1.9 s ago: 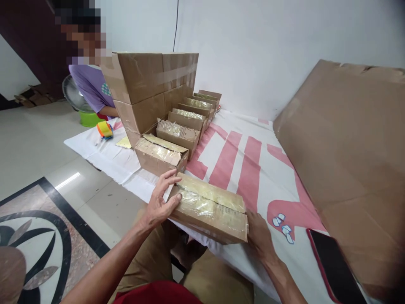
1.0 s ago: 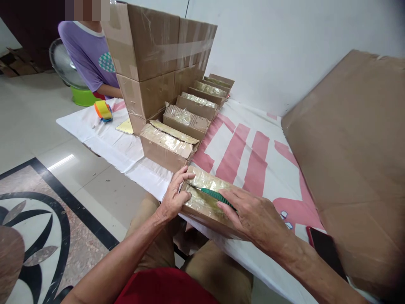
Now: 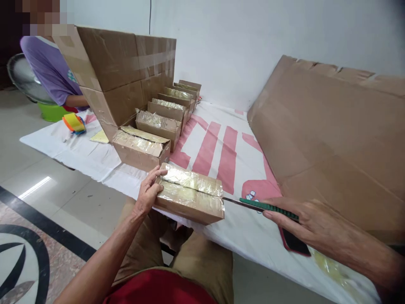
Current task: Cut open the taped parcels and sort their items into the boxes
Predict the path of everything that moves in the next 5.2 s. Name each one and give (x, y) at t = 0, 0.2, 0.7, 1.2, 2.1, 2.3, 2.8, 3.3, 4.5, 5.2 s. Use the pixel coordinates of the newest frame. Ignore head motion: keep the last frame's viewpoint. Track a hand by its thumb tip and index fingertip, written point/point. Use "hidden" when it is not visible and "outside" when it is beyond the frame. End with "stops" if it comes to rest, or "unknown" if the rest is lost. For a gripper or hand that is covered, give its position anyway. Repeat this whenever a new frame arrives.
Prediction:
small taped cardboard box: (190, 194) (190, 194) (190, 194) (191, 195) (193, 204) (191, 204) (191, 201) (196, 194) (210, 177) (210, 177)
green utility knife: (227, 195) (239, 199) (215, 196) (238, 202) (244, 216) stops
white Super Meal snack pouch: hidden hidden hidden hidden (193, 194) (193, 194) (188, 187) (191, 184) (148, 194) (126, 190)
left hand: (161, 187)/(166, 173) (160, 187)/(165, 172) (161, 187)/(166, 172) (162, 188)/(167, 173) (158, 202)/(151, 206) (154, 205)/(151, 208) (155, 205)/(154, 207) (172, 198)/(165, 180) (136, 202)/(137, 177) (112, 192)/(113, 186)

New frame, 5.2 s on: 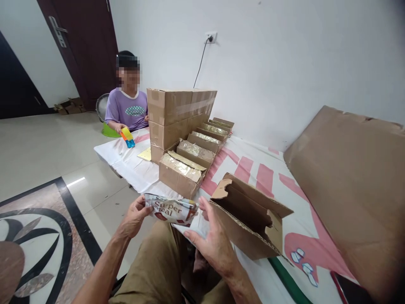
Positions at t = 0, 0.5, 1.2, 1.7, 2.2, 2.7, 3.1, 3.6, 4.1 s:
small taped cardboard box: (248, 218) (248, 218) (248, 218) (248, 218) (248, 218) (248, 218) (246, 218) (224, 215) (177, 183)
white Super Meal snack pouch: (171, 209) (176, 185) (177, 187) (182, 180) (186, 173) (187, 175) (187, 175) (187, 175) hidden
left hand: (157, 207)/(155, 201) (165, 185)/(158, 176) (176, 194)/(165, 178) (181, 188)/(173, 173) (185, 181)/(176, 168) (181, 202)/(174, 188) (219, 213)/(213, 203) (200, 203)/(194, 195) (160, 176)/(150, 168)
right hand: (187, 228)/(194, 199) (182, 199)/(183, 199) (187, 204)/(194, 193) (189, 196)/(196, 185) unknown

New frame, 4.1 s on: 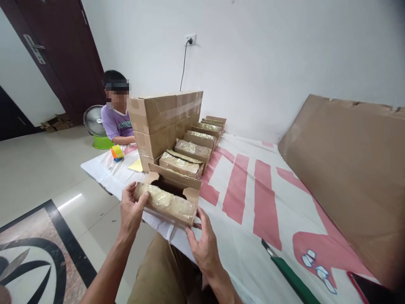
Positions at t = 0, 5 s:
small taped cardboard box: (168, 197) (160, 189)

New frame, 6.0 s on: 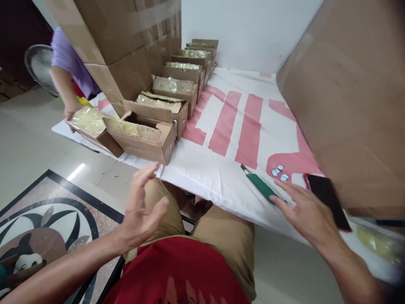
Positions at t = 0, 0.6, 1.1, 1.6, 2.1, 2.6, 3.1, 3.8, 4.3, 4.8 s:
small taped cardboard box: (142, 136) (142, 136) (142, 136) (142, 136) (142, 136) (142, 136) (149, 128) (163, 116) (158, 116) (158, 116)
green utility knife: (259, 184) (243, 154) (243, 160) (285, 186) (303, 198) (302, 188) stops
cardboard parcel with shiny tape: (95, 129) (95, 129) (95, 129) (95, 129) (95, 129) (95, 129) (95, 129) (95, 129) (95, 129) (108, 129)
cardboard box with loose taped flaps: (161, 110) (161, 110) (161, 110) (161, 110) (161, 110) (161, 110) (161, 110) (173, 89) (171, 93) (171, 93)
left hand: (166, 195)/(159, 170) (136, 176)/(133, 161) (160, 169)/(147, 156) (163, 173)/(149, 159) (158, 172)/(146, 162) (153, 156)/(135, 149) (159, 149)/(140, 142) (171, 134)/(156, 127) (100, 131)/(93, 120) (83, 125)/(90, 128)
right hand: (273, 192)/(273, 183) (249, 159)/(249, 156) (245, 167)/(245, 159) (283, 196)/(286, 186) (296, 202)/(302, 199) (173, 166)/(178, 150) (168, 153)/(176, 138) (178, 133)/(181, 122) (166, 149)/(164, 145) (125, 144)/(131, 131)

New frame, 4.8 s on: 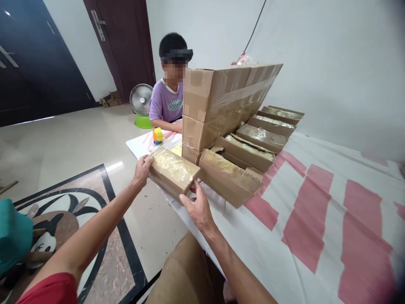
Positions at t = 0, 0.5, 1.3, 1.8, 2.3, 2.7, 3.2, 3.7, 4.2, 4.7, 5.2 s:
green utility knife: outside outside outside outside outside outside (313, 287) (318, 290) outside outside outside
cardboard parcel with shiny tape: (173, 173) (293, 292) outside outside outside outside outside outside outside outside outside
left hand: (154, 160)/(155, 161) (237, 277)/(231, 248) (273, 267)/(264, 234) (268, 263)/(267, 232) (269, 271)/(275, 243) (265, 270)/(275, 241) (264, 273)/(275, 241) (263, 272)/(274, 241) (258, 268)/(268, 240) (268, 268)/(259, 236) outside/(271, 296)
right hand: (182, 195)/(190, 178) outside outside unknown

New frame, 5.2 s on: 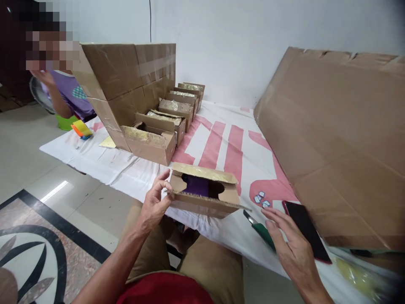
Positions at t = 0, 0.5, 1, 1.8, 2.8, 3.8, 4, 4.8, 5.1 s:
cardboard parcel with shiny tape: (204, 192) (198, 191) (200, 195) (202, 187) (204, 223) stops
purple tissue pack: (197, 186) (197, 186) (197, 186) (197, 187) (230, 195) (215, 159) (115, 163) (146, 161) (146, 159)
left hand: (175, 192)/(172, 192) (172, 195)/(168, 198) (171, 200)/(168, 203) (168, 204)/(170, 201) (185, 204)/(178, 164) (154, 181)/(130, 105) (89, 178)/(77, 128) (138, 167)/(140, 160) (138, 165)/(139, 160)
right hand: (269, 220)/(262, 212) (219, 195)/(209, 188) (214, 179)/(210, 172) (200, 187)/(200, 184) (265, 188)/(258, 194) (211, 191)/(293, 112) (140, 196)/(164, 144) (155, 171)/(159, 161) (155, 170)/(158, 162)

